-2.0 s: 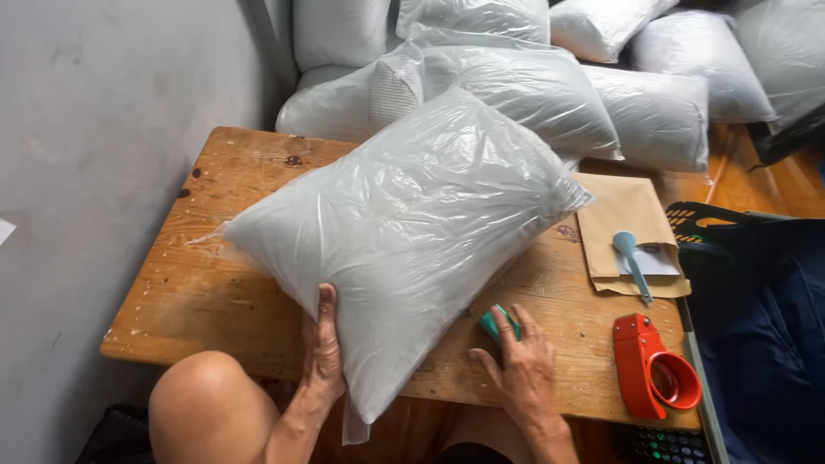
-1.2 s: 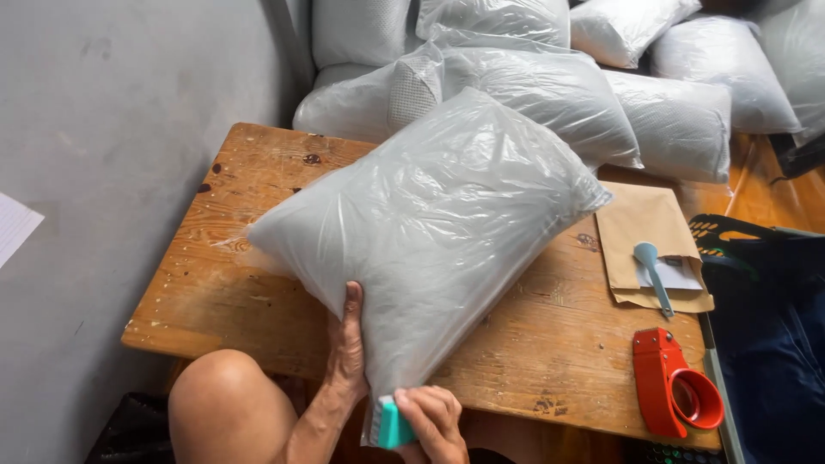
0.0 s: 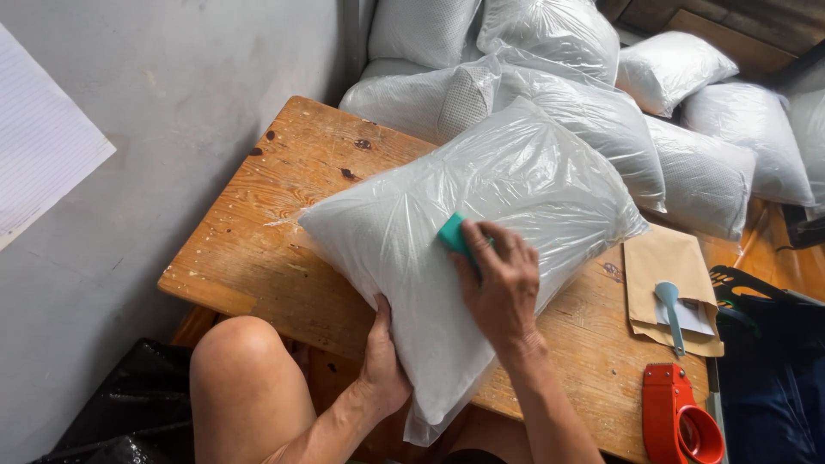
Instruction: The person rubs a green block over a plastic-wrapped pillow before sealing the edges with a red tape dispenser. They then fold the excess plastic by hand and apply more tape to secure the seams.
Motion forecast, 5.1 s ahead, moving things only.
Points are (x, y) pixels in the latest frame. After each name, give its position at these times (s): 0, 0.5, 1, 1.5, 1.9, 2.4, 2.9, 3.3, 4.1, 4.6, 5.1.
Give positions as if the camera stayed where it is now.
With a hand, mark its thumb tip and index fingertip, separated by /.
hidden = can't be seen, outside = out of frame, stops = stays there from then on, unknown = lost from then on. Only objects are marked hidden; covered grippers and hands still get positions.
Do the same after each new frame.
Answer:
plastic-wrapped white pillow: (467, 245) (467, 238) (467, 238) (476, 249) (485, 240) (492, 238) (480, 235) (520, 245) stops
green block: (462, 240) (425, 365) (427, 376) (572, 249) (442, 412) (526, 316) (413, 411) (613, 376) (455, 326) (467, 320) (424, 185)
left hand: (375, 290)/(427, 287) (343, 297)/(424, 288) (332, 299)/(420, 284) (413, 299)/(442, 288) (408, 292)/(458, 309) (420, 293)/(443, 287) (342, 197)/(264, 198) (446, 321)/(402, 290) (426, 285)/(468, 318) (415, 286)/(477, 292) (407, 298)/(477, 318)
right hand: (455, 250)/(467, 216) (442, 382)/(418, 356) (445, 390)/(420, 367) (565, 264)/(586, 221) (445, 417)/(427, 401) (517, 329)/(544, 299) (421, 427)/(419, 394) (608, 390)/(629, 356) (457, 341)/(453, 312) (483, 332)/(471, 304) (442, 184)/(438, 195)

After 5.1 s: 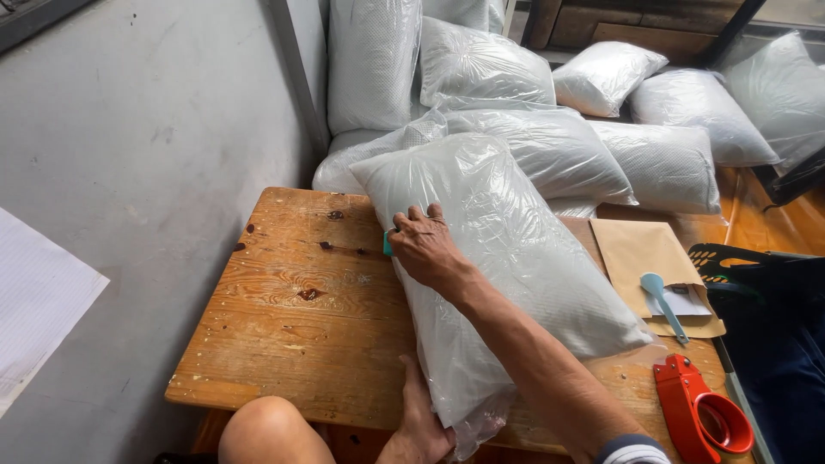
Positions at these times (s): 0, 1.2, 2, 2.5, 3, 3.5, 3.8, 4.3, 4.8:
green block: (391, 242) (458, 361) (504, 391) (571, 288) (662, 336) (531, 407) (519, 390) (477, 390) (582, 414)
left hand: (396, 352)/(469, 354) (404, 346)/(477, 354) (441, 346)/(487, 351) (445, 351)/(469, 348) (444, 350)/(474, 350) (443, 350)/(486, 355) (448, 363)/(477, 392) (422, 357)/(482, 384) (453, 395)/(460, 393)
right hand: (406, 238)/(406, 248) (483, 381)/(450, 350) (499, 411)/(497, 381) (553, 304)/(568, 275) (646, 343)/(680, 333) (512, 426)/(527, 394) (500, 406)/(525, 375) (469, 406)/(484, 369) (571, 425)/(607, 394)

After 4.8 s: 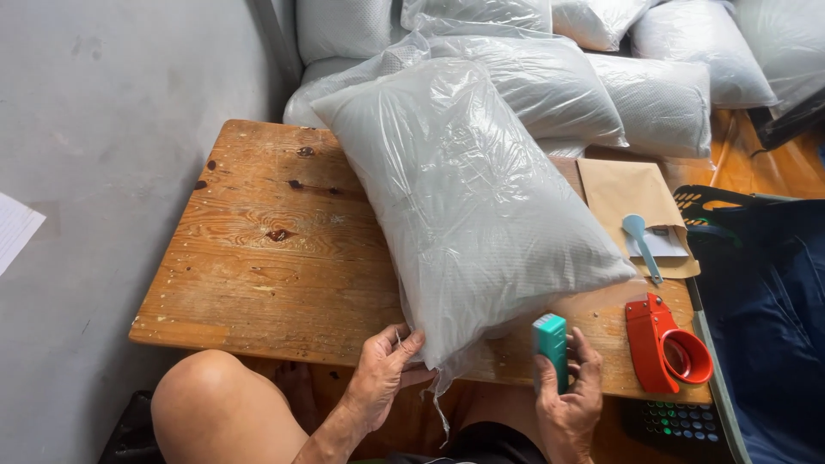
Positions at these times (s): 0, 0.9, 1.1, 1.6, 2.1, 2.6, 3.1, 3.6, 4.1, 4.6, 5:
green block: (550, 349) (567, 336) (568, 346) stops
left hand: (423, 332)/(430, 330) (420, 374)/(409, 372) (415, 374)/(407, 373) (405, 377)/(421, 374) (426, 386)/(428, 378) (415, 379)/(420, 378) (412, 372)/(411, 376) (413, 373)/(416, 378) (412, 382)/(411, 396) (412, 386)/(412, 377) (411, 373)/(414, 382)
right hand: (540, 359)/(577, 330) (529, 346)/(559, 331) (456, 389)/(450, 386) (425, 381)/(423, 382) (429, 382)/(423, 385) (427, 388)/(428, 389) (423, 390)/(424, 392) (427, 386)/(417, 380) (401, 356)/(395, 369) (398, 342)/(409, 362) (438, 365)/(435, 358)

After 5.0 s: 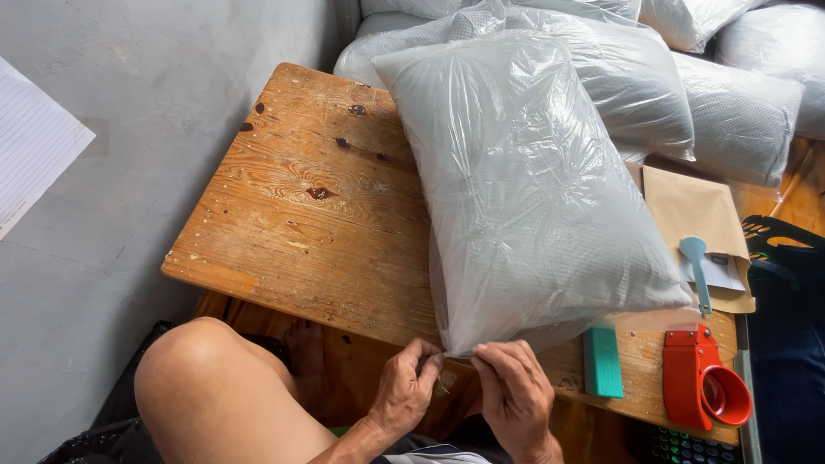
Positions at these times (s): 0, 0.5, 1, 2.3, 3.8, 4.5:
plastic-wrapped white pillow: (525, 191) (529, 197) (529, 195) (527, 198) (497, 181) (496, 183)
left hand: (439, 357)/(440, 366) (457, 357)/(451, 364) (452, 342)/(440, 335) (460, 343)/(448, 336) (438, 340)/(470, 347) (468, 347)/(468, 346)
right hand: (479, 358)/(478, 351) (460, 365)/(458, 364) (462, 355)/(460, 362) (506, 359)/(536, 352) (542, 332)/(527, 314) (486, 351)/(498, 345)

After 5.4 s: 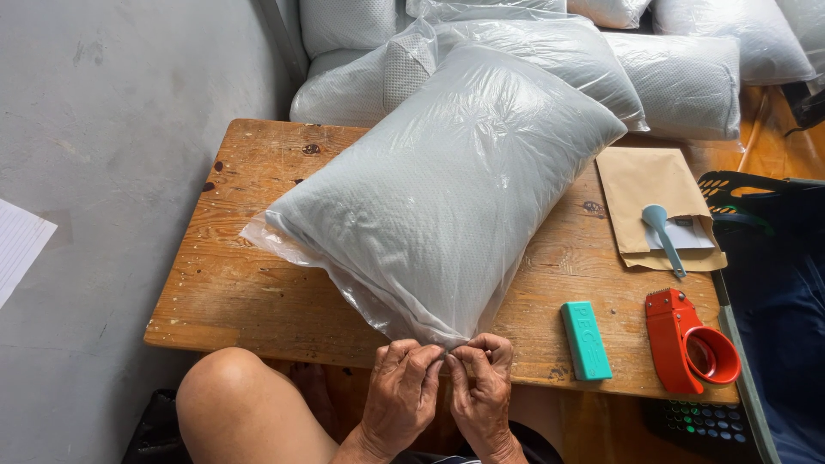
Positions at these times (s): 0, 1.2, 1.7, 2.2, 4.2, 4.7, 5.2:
red tape dispenser: (686, 342) (686, 332) (617, 406) (508, 432) hidden hidden (562, 432)
left hand: (436, 361)/(438, 349) (439, 349)/(447, 354) (452, 351)/(440, 348) (443, 398)/(459, 391) (440, 396)/(422, 371) (457, 437)/(463, 390) outside/(502, 421)
right hand: (452, 356)/(452, 357) (652, 341)/(698, 348) (619, 423)/(607, 411) outside/(504, 451) unknown

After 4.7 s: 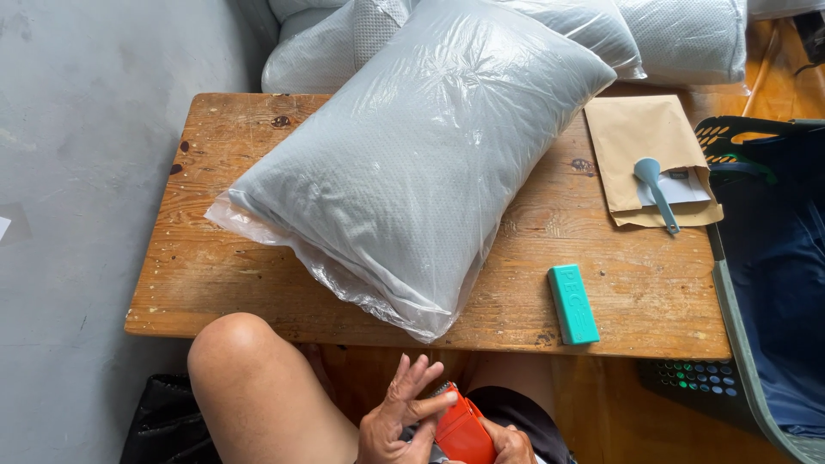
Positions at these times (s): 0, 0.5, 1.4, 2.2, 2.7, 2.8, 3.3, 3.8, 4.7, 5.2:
red tape dispenser: hidden (539, 404) (665, 306) stops
piece of clear tape: hidden hidden (467, 402) (465, 398) (533, 380) (505, 384) (446, 382) (439, 332) stops
left hand: (433, 415)/(434, 369) (484, 444)/(472, 400) (400, 414)/(444, 344) (448, 403)/(453, 375) (421, 335)/(436, 337) (424, 333)/(429, 338) (415, 319)/(450, 303) (424, 324)/(435, 301) (430, 310)/(434, 302) (406, 299)/(426, 304)

